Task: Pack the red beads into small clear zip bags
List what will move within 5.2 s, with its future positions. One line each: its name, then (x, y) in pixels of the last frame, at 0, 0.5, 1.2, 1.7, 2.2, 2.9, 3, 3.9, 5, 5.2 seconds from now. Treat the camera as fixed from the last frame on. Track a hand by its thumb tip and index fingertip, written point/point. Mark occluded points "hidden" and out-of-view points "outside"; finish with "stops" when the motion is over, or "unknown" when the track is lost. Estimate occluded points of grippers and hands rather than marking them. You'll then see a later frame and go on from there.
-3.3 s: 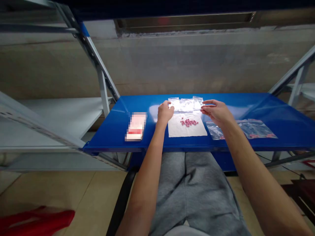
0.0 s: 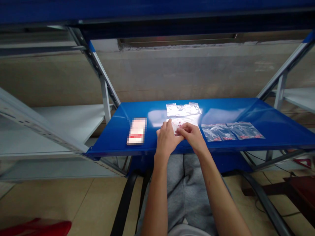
left hand: (182, 133)/(174, 120) (183, 134)/(176, 124) (179, 132)/(174, 121) (185, 135)/(181, 121) (186, 135)/(182, 123) (182, 137)/(179, 125) stops
right hand: (176, 128)/(181, 130) (182, 125)/(183, 134) (195, 124)/(194, 123) (196, 126)/(193, 126) (190, 124)/(189, 126) (193, 128)/(192, 127) (193, 128)/(191, 127) (185, 128)/(184, 129) (193, 126)/(192, 127) (183, 129)/(181, 131)

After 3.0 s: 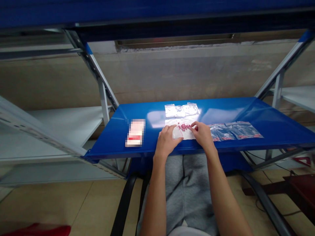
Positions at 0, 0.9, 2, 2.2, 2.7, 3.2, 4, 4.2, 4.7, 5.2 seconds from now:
right hand: (191, 128)/(190, 128) (184, 129)/(183, 130) (192, 127)/(190, 128) (182, 130)/(180, 132) (188, 130)/(187, 130) (187, 130)/(185, 130) (186, 130)/(184, 129) (184, 130)/(183, 130) (181, 130)/(179, 132) (186, 128)/(183, 128)

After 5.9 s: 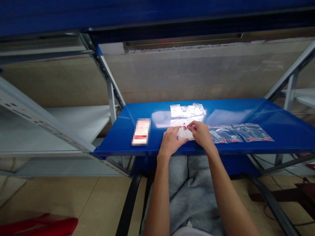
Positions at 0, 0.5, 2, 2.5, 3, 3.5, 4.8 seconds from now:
left hand: (186, 139)/(182, 127) (185, 137)/(182, 126) (180, 125)/(181, 127) (181, 126)/(181, 129) (181, 125)/(182, 128) (183, 125)/(181, 129) (185, 128)/(186, 132)
right hand: (189, 127)/(188, 128) (184, 134)/(183, 136) (190, 128)/(191, 129) (191, 128)/(193, 132) (188, 128)/(191, 133) (186, 127)/(187, 130) (185, 130)/(188, 133)

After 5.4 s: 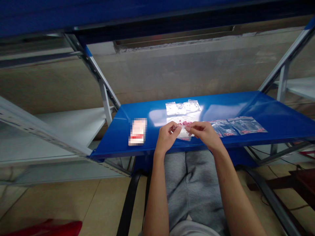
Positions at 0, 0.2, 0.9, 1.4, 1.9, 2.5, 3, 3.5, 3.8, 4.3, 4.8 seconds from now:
small clear zip bag: (184, 133) (186, 131) (210, 131) (253, 114) (271, 118) (270, 123) stops
small clear zip bag: (171, 108) (171, 108) (171, 108) (171, 108) (171, 108) (171, 108) (171, 108) (171, 108) (169, 106) (168, 128) (171, 133)
left hand: (181, 127)/(180, 131) (185, 129)/(184, 131) (204, 134)/(203, 124) (245, 112)/(244, 112) (261, 111)/(261, 113) (256, 109)/(253, 105) (171, 108)/(170, 105) (167, 110)/(166, 106) (167, 107)/(167, 103) (164, 127)/(166, 126) (167, 131)/(168, 129)
right hand: (185, 129)/(186, 131) (186, 129)/(188, 132) (210, 128)/(210, 131) (260, 115)/(258, 112) (277, 118)/(277, 116) (285, 119)/(280, 120) (216, 110)/(213, 107) (176, 107)/(175, 106) (173, 105)/(176, 102) (174, 131)/(174, 131) (174, 132)/(175, 134)

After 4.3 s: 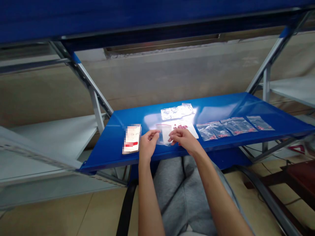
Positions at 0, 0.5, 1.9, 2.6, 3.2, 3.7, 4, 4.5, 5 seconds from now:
small clear zip bag: (164, 134) (166, 138) (166, 135) (166, 135) (168, 135) (168, 136) (169, 136) stops
left hand: (160, 133)/(161, 131) (163, 137)/(164, 134) (171, 140)/(168, 126) (172, 137)/(169, 124) (173, 140)/(167, 128) (173, 140)/(168, 129) (174, 141)/(169, 130) (176, 141)/(173, 130) (176, 140)/(173, 129)
right hand: (170, 137)/(170, 136) (169, 138)/(171, 139) (166, 136)/(168, 136) (168, 132)/(169, 135) (183, 129)/(179, 128) (186, 129)/(184, 129) (185, 129)/(185, 129) (186, 128)/(184, 129) (175, 134)/(173, 135)

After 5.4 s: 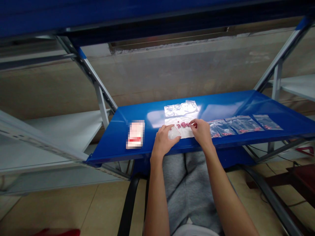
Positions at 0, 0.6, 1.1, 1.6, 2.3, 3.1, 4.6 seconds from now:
right hand: (191, 125)/(189, 125) (189, 125)/(189, 127) (185, 126)/(183, 127) (192, 124)/(190, 124) (178, 129)/(177, 132) (192, 123)/(189, 123) (192, 124)/(189, 124)

